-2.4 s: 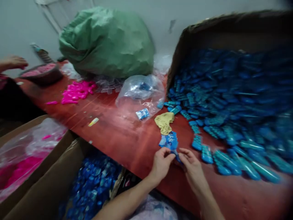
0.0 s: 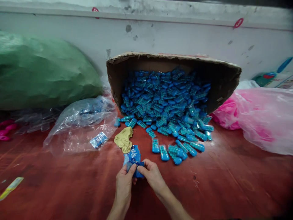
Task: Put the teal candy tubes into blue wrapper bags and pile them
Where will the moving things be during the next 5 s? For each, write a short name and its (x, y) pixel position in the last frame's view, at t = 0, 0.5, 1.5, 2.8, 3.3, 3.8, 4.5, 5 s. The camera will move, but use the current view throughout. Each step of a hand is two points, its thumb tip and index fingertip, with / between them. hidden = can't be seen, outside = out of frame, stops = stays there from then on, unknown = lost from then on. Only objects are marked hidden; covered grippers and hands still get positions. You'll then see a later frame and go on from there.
blue wrapper bag: (136, 170) (127, 177) (137, 171) (135, 167) (133, 169) (133, 165) (135, 170) (137, 170)
teal candy tube: (156, 145) (156, 145) (156, 145) (154, 145) (153, 154) (146, 165) (144, 171) (141, 173)
left hand: (137, 164)/(137, 166) (129, 170)/(128, 176) (137, 164)/(135, 168) (132, 166)/(131, 171) (130, 166)/(130, 172) (129, 163)/(129, 169) (130, 163)/(131, 168) (135, 165)/(135, 166)
right hand: (138, 165)/(141, 170) (125, 141)/(125, 142) (140, 165)/(140, 172) (153, 150)/(153, 145) (154, 158)/(153, 151) (149, 169)/(149, 162) (147, 172)/(146, 165) (144, 178)/(141, 169)

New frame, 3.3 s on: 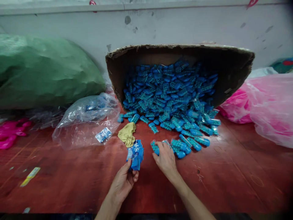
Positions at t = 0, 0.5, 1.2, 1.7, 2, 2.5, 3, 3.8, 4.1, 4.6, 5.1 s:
blue wrapper bag: (135, 163) (135, 159) (137, 163) (139, 164) (140, 167) (141, 166) stops
teal candy tube: (155, 148) (148, 159) (146, 164) (143, 166) (143, 170) (145, 168) (145, 167) (145, 165) (146, 166) (144, 166) (143, 166)
left hand: (132, 159)/(132, 165) (131, 157)/(132, 162) (132, 156)/(133, 162) (136, 158)/(137, 159) (136, 160)/(139, 156) (141, 162)/(144, 159) (142, 162)/(145, 159) (146, 163)/(149, 161) (146, 165)/(150, 163) (146, 166)/(149, 162) (144, 165)/(149, 163)
right hand: (156, 152)/(155, 145) (150, 162)/(150, 156) (148, 165)/(147, 159) (145, 171)/(143, 162) (147, 171)/(145, 156) (149, 171)/(145, 155) (148, 171)/(144, 156) (149, 170)/(146, 156) (149, 175)/(146, 158) (147, 179)/(145, 158) (145, 176)/(143, 158)

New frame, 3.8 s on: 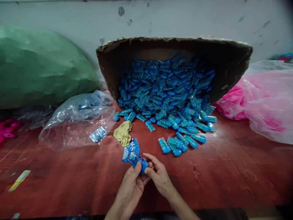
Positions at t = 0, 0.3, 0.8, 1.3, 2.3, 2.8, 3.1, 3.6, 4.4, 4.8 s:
blue wrapper bag: (137, 163) (138, 164) (137, 164) (137, 163) (69, 163) stops
crumpled yellow cloth: (123, 133) (123, 133) (123, 133) (123, 133) (121, 133) (125, 126) (123, 131) stops
bunch of loose teal candy tubes: (137, 118) (137, 118) (137, 118) (137, 118) (137, 118) (137, 118) (136, 117) (145, 121) (134, 122) (139, 127)
left hand: (142, 163)/(145, 161) (142, 165)/(146, 163) (142, 166)/(145, 162) (139, 166)/(145, 163) (114, 142)/(112, 134) (129, 132)/(126, 125) (141, 110)/(134, 105) (157, 126)/(154, 122) unknown
right hand: (145, 170)/(143, 156) (145, 175)/(141, 158) (143, 179)/(141, 158) (141, 176)/(139, 158) (123, 136)/(123, 133) (164, 144)/(165, 135) (161, 142)/(160, 134) (166, 142)/(162, 135) (125, 118)/(125, 119) (135, 121)/(134, 122)

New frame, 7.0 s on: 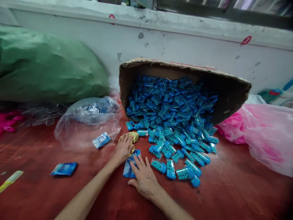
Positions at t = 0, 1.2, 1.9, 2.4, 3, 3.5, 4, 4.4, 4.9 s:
blue wrapper bag: hidden hidden (132, 170) (132, 171) (132, 175) (133, 184) (133, 182) (134, 180) (132, 178)
stack of blue wrappers: (131, 165) (131, 173) (131, 171) (131, 167) (132, 163) stops
left hand: (132, 145)/(132, 136) (115, 154)/(114, 146) (117, 183)/(117, 174) (119, 180)/(119, 173) (134, 184)/(125, 175) (135, 180)/(133, 178) (137, 178)/(136, 179) (137, 180)/(137, 180) (131, 180)/(131, 184)
right hand: (128, 183)/(130, 162) (125, 160)/(127, 145) (131, 163)/(130, 153) (133, 184)/(131, 169) (138, 178)/(135, 176) (139, 179)/(138, 174) (141, 176)/(142, 185) (140, 177)/(141, 185) (155, 171)/(154, 165)

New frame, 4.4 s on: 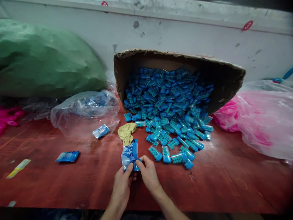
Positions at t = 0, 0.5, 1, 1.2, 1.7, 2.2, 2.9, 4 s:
blue wrapper bag: (131, 163) (130, 162) (131, 160) (130, 160) (131, 162) (131, 162) (132, 164) (138, 163)
teal candy tube: (155, 153) (154, 151) (148, 160) (143, 164) (142, 167) stops
left hand: (134, 163)/(134, 164) (129, 164)/(130, 167) (129, 163)/(129, 165) (130, 162)/(131, 164) (129, 160)/(131, 160) (129, 160)/(129, 160) (134, 162)/(136, 161) (138, 160)/(139, 160)
right hand: (137, 160)/(138, 167) (151, 156)/(150, 151) (148, 163)/(146, 154) (144, 168)/(141, 159) (143, 172)/(139, 163) (142, 172)/(138, 162) (142, 172)/(141, 161) (140, 175)/(141, 165)

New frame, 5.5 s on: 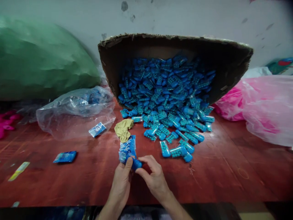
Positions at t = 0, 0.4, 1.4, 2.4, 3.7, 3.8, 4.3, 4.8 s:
teal candy tube: (136, 164) (140, 168) (139, 163) (138, 170) (139, 163) (140, 163) (141, 162) (140, 166)
left hand: (134, 157)/(136, 156) (135, 161)/(138, 155) (139, 159)/(141, 157) (138, 161)/(139, 159) (140, 162)/(142, 161) (141, 161)/(143, 162) (137, 159)/(139, 163) (138, 159)/(138, 161)
right hand: (137, 169)/(137, 160) (139, 175)/(142, 151) (139, 168)/(141, 153) (139, 175)/(141, 158) (143, 163)/(141, 157) (144, 162)/(142, 158) (145, 161)/(145, 157) (144, 169)/(143, 161)

